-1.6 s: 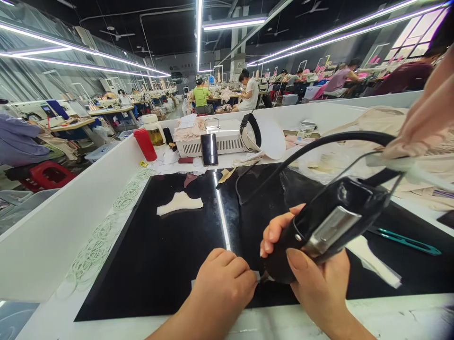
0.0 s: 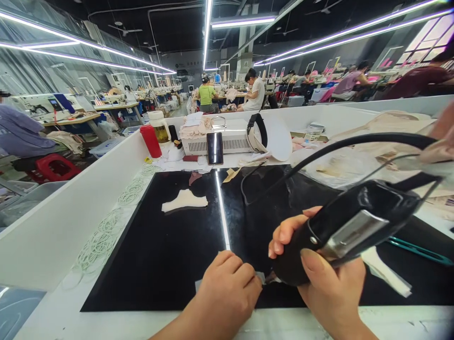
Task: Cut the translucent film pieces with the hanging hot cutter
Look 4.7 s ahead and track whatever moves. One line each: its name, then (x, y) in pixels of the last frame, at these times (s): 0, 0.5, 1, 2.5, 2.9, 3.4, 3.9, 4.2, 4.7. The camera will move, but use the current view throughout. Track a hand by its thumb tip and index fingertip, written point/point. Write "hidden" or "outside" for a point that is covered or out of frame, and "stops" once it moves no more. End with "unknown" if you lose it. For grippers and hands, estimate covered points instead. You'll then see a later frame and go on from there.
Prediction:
black hot cutter: (345, 230) (326, 215) (252, 219) (233, 233) (235, 233) (253, 221) (267, 208) (261, 209) (263, 211)
translucent film piece: (259, 279) (231, 272) (215, 276) (208, 289) (201, 289) (213, 282) (230, 276) (228, 277) (226, 279)
left hand: (256, 276)/(255, 288) (220, 285)/(222, 271) (200, 287)/(202, 284) (195, 304)/(203, 295) (191, 297)/(196, 292) (192, 296)/(200, 291) (215, 299)/(227, 261) (219, 312)/(229, 260) (222, 322)/(230, 260)
right hand: (300, 239)/(307, 218) (278, 243)/(287, 212) (220, 247)/(229, 215) (198, 253)/(208, 227) (201, 259)/(212, 228) (220, 244)/(229, 215) (234, 225)/(245, 202) (230, 229)/(240, 204) (232, 230)/(240, 209)

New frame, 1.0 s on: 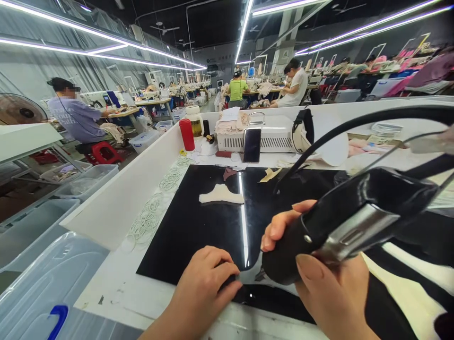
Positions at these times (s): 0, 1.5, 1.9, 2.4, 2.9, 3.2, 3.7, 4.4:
black hot cutter: (344, 223) (310, 234) (310, 235) (339, 225) (353, 214) (342, 214) (344, 217) (345, 242)
translucent film piece: (253, 274) (247, 285) (241, 283) (254, 279) (271, 279) (269, 279) (266, 280) (255, 290)
left hand: (236, 280)/(239, 278) (235, 295)/(241, 289) (232, 288)/(235, 284) (232, 287)/(239, 284) (253, 297)/(267, 262) (259, 310)/(269, 262) (262, 321)/(271, 262) (256, 315)/(271, 264)
right hand: (300, 246)/(299, 214) (264, 248)/(269, 223) (265, 254)/(272, 225) (288, 244)/(295, 214) (303, 227)/(312, 204) (298, 230)/(305, 205) (296, 231)/(303, 210) (285, 254)/(297, 226)

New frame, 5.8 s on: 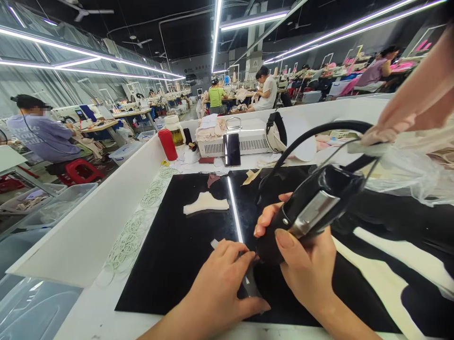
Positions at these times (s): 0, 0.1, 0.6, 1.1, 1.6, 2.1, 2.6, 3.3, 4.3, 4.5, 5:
black hot cutter: (309, 211) (309, 210) (315, 211) (307, 222) (296, 233) (310, 208) (304, 213) (316, 231) (332, 233) (337, 222) (340, 206)
translucent film piece: (248, 274) (248, 275) (247, 276) (244, 278) (247, 286) (243, 267) (244, 268) (244, 270) (244, 261) (248, 255) (254, 263)
left hand: (270, 315)/(260, 263) (268, 320)/(260, 262) (267, 326)/(260, 261) (264, 320)/(261, 263) (252, 301)/(257, 254) (260, 319)/(239, 286) (259, 319)/(239, 290) (257, 321)/(240, 292) (240, 277)/(237, 274) (235, 268)/(244, 265) (244, 290)/(255, 287)
right hand: (274, 224)/(283, 206) (276, 225)/(283, 207) (276, 226)/(285, 206) (271, 240)/(279, 217) (261, 251)/(264, 225) (276, 222)/(285, 205) (269, 223)/(279, 207) (279, 247)/(282, 220) (291, 250)/(290, 222) (300, 235)/(304, 213) (294, 219)/(303, 200)

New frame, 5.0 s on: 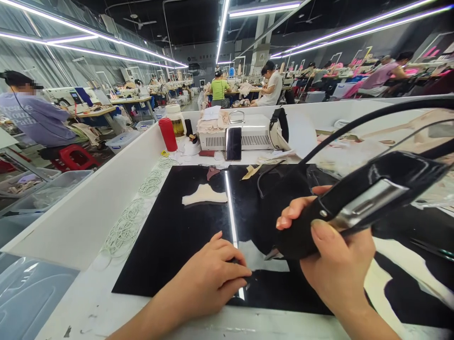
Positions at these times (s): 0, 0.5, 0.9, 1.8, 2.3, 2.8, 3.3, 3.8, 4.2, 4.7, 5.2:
translucent film piece: (254, 257) (254, 258) (252, 262) (254, 262) (253, 264) (255, 263) (254, 262) (252, 264) (258, 265) (262, 264) (263, 263)
left hand: (243, 282)/(254, 280) (248, 282)/(255, 281) (242, 264)/(254, 263) (244, 275)/(258, 268) (242, 273)/(255, 267) (246, 298)/(263, 279) (248, 301)/(264, 279) (249, 309)/(265, 279) (255, 314)/(257, 286) (257, 296)/(269, 274) (254, 291)/(268, 278)
right hand: (306, 215)/(316, 196) (290, 229)/(297, 205) (290, 228)/(298, 204) (304, 244)/(303, 213) (299, 233)/(303, 210) (305, 244)/(306, 212) (302, 253)/(301, 221) (295, 271)/(295, 232) (332, 237)/(334, 212) (322, 230)/(327, 208) (333, 225)/(339, 207)

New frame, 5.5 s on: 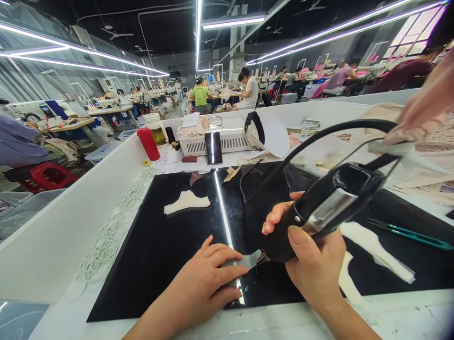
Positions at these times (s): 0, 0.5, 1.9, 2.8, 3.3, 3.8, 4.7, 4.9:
black hot cutter: (323, 210) (331, 206) (328, 173) stops
translucent film piece: (244, 263) (246, 262) (207, 247) (190, 202) (189, 201) hidden hidden hidden
translucent film piece: hidden hidden hidden hidden hidden hidden (331, 225) (349, 193)
left hand: (235, 293)/(249, 276) (233, 290)/(249, 275) (207, 236)/(200, 237) (188, 203)/(185, 197) (196, 215)/(198, 217) (268, 269)/(271, 275) (322, 290)/(315, 258) (322, 290)/(314, 259)
right hand: (287, 221)/(294, 202) (292, 215)/(300, 197) (217, 232)/(218, 239) (196, 202)/(197, 201) unknown

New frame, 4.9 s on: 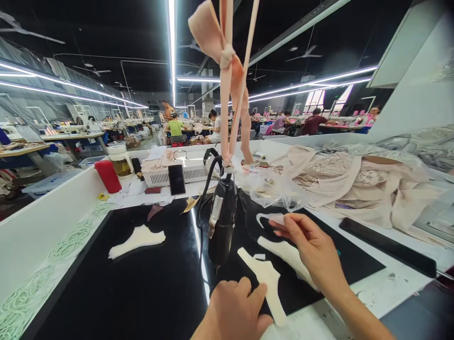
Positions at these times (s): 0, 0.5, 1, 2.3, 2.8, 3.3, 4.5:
translucent film piece: (271, 219) (258, 303) (217, 315) (171, 321) (172, 323) (163, 322) (174, 300)
left hand: (269, 321)/(262, 287) (237, 270)/(248, 286) (217, 297)/(219, 281) (164, 299)/(156, 303) (168, 302)/(167, 302) (161, 298)/(157, 300) (159, 295)/(169, 287)
right hand: (285, 219)/(281, 222) (282, 278)/(263, 296) (222, 297)/(221, 279) (197, 316)/(197, 331) (194, 320)/(196, 334) (194, 314)/(195, 329) (275, 247)/(272, 252)

